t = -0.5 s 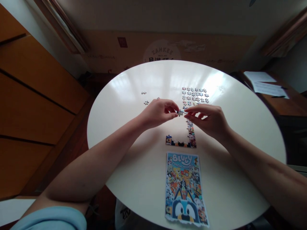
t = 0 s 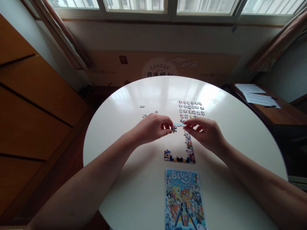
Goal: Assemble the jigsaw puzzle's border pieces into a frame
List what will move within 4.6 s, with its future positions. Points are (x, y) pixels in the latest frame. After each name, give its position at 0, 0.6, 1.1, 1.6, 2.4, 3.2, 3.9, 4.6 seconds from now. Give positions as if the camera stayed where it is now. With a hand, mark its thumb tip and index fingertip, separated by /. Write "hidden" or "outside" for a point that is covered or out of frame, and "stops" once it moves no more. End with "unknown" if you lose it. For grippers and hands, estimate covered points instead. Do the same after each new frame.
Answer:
pale blue patterned puzzle piece: (174, 129) (160, 122) (166, 130) (157, 128) stops
left hand: (170, 132)/(173, 131) (158, 123)/(160, 124) (164, 129)/(166, 129) (154, 130)/(156, 131) (137, 105)/(139, 107) (135, 105)/(137, 104) (128, 102)/(129, 97) (124, 102)/(125, 98)
right hand: (185, 128)/(183, 126) (186, 127)/(182, 128) (178, 126)/(174, 127) (183, 123)/(178, 124) (205, 105)/(202, 107) (208, 105)/(205, 104) (218, 102)/(219, 96) (217, 103)/(216, 97)

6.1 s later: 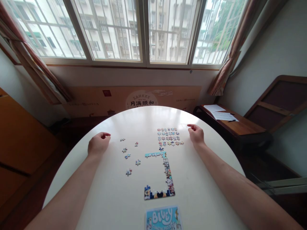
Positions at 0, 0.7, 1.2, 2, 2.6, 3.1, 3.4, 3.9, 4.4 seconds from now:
dark multicolored puzzle piece: (122, 139) (122, 139) (122, 139) (122, 139) (122, 139) (122, 139) (122, 139) (122, 139) (143, 148)
left hand: (109, 139)/(110, 137) (113, 139)/(115, 139) (114, 139)/(117, 138) (113, 140)/(117, 138) (114, 140)/(118, 137) (115, 141)/(118, 138) (119, 141)/(121, 140) (122, 142)/(123, 141) (141, 149)/(141, 148)
right hand: (190, 130)/(187, 126) (189, 128)/(187, 125) (189, 128)/(187, 125) (184, 131)/(179, 131) unknown

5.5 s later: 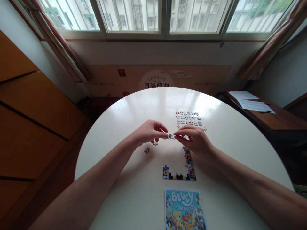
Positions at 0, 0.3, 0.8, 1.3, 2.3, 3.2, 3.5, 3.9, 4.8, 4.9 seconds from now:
dark multicolored puzzle piece: (171, 136) (170, 137) (170, 139) (171, 139) (170, 144) (166, 148) (169, 145) (169, 144) (171, 139) (171, 140)
left hand: (168, 137)/(168, 135) (168, 138)/(167, 136) (166, 137)/(167, 135) (162, 129)/(162, 130) (141, 124)/(139, 126) (136, 130)/(134, 131) (142, 129)/(137, 130) (141, 127)/(138, 128) (141, 125)/(141, 126) (142, 123)/(143, 124)
right hand: (176, 137)/(174, 137) (174, 138)/(172, 139) (175, 139)/(174, 141) (177, 138)/(175, 140) (176, 142)/(174, 145) (173, 147)/(172, 150) (175, 144)/(174, 146) (176, 142)/(175, 145) (177, 139)/(175, 142) (177, 139)/(175, 142)

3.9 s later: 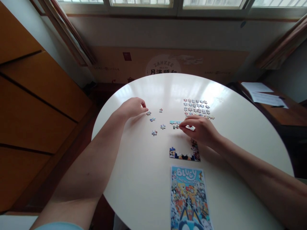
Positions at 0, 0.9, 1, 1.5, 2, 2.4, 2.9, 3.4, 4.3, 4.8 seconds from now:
dark multicolored puzzle piece: (176, 127) (177, 123) (177, 124) (177, 124) (177, 124) (177, 125) (175, 121) (155, 120) (173, 126) (173, 125)
left hand: (147, 111)/(144, 111) (148, 109)/(147, 110) (149, 107)/(150, 108) (155, 108)/(158, 108) (154, 104)/(152, 107) (155, 106)/(151, 111) (176, 117)/(178, 117) (158, 120)/(159, 119) (176, 125)/(178, 124) (176, 125)/(176, 124)
right hand: (182, 126)/(180, 129) (184, 124)/(181, 126) (183, 123)/(181, 126) (183, 124)/(181, 126) (182, 125)/(181, 127) (183, 125)/(182, 127) (182, 121)/(180, 123) (183, 121)/(180, 123) (178, 127)/(176, 130) (179, 127)/(176, 129)

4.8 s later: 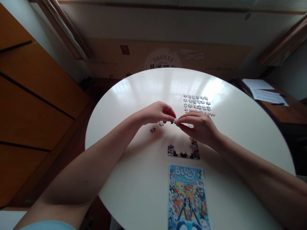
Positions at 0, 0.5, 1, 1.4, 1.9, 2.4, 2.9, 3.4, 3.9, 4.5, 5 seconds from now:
dark multicolored puzzle piece: (172, 122) (172, 121) (157, 119) (151, 120) stops
left hand: (175, 122)/(175, 121) (172, 121)/(174, 120) (156, 119)/(156, 118) (148, 119)/(148, 119) (150, 117)/(149, 117) (154, 99)/(152, 103) (153, 100)/(151, 103) (152, 98)/(150, 100) (150, 99)/(149, 101) (151, 99)/(150, 102) (151, 100)/(151, 103)
right hand: (178, 124)/(175, 127) (179, 123)/(177, 125) (182, 121)/(179, 123) (185, 119)/(182, 120) (189, 116)/(185, 117) (196, 104)/(191, 109) (197, 103)/(192, 112) (197, 103)/(192, 113) (196, 104)/(192, 114) (203, 104)/(194, 109) (201, 105)/(194, 112)

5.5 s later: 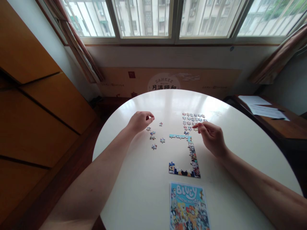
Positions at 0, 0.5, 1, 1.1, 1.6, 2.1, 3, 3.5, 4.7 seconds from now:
blue puzzle piece: (153, 133) (153, 133) (153, 133) (153, 133) (153, 133) (157, 132) (171, 140) stops
left hand: (153, 118)/(153, 121) (144, 116)/(145, 117) (150, 127)/(150, 129) (151, 131)/(150, 133) (149, 134)/(149, 135) (154, 135)/(155, 134) (168, 140)/(168, 140) (167, 138)/(168, 138) (170, 137)/(173, 138)
right hand: (199, 124)/(193, 129) (198, 124)/(193, 130) (197, 125)/(193, 130) (197, 125)/(192, 130) (196, 125)/(191, 131) (191, 129)/(187, 135) (178, 141)/(174, 141) stops

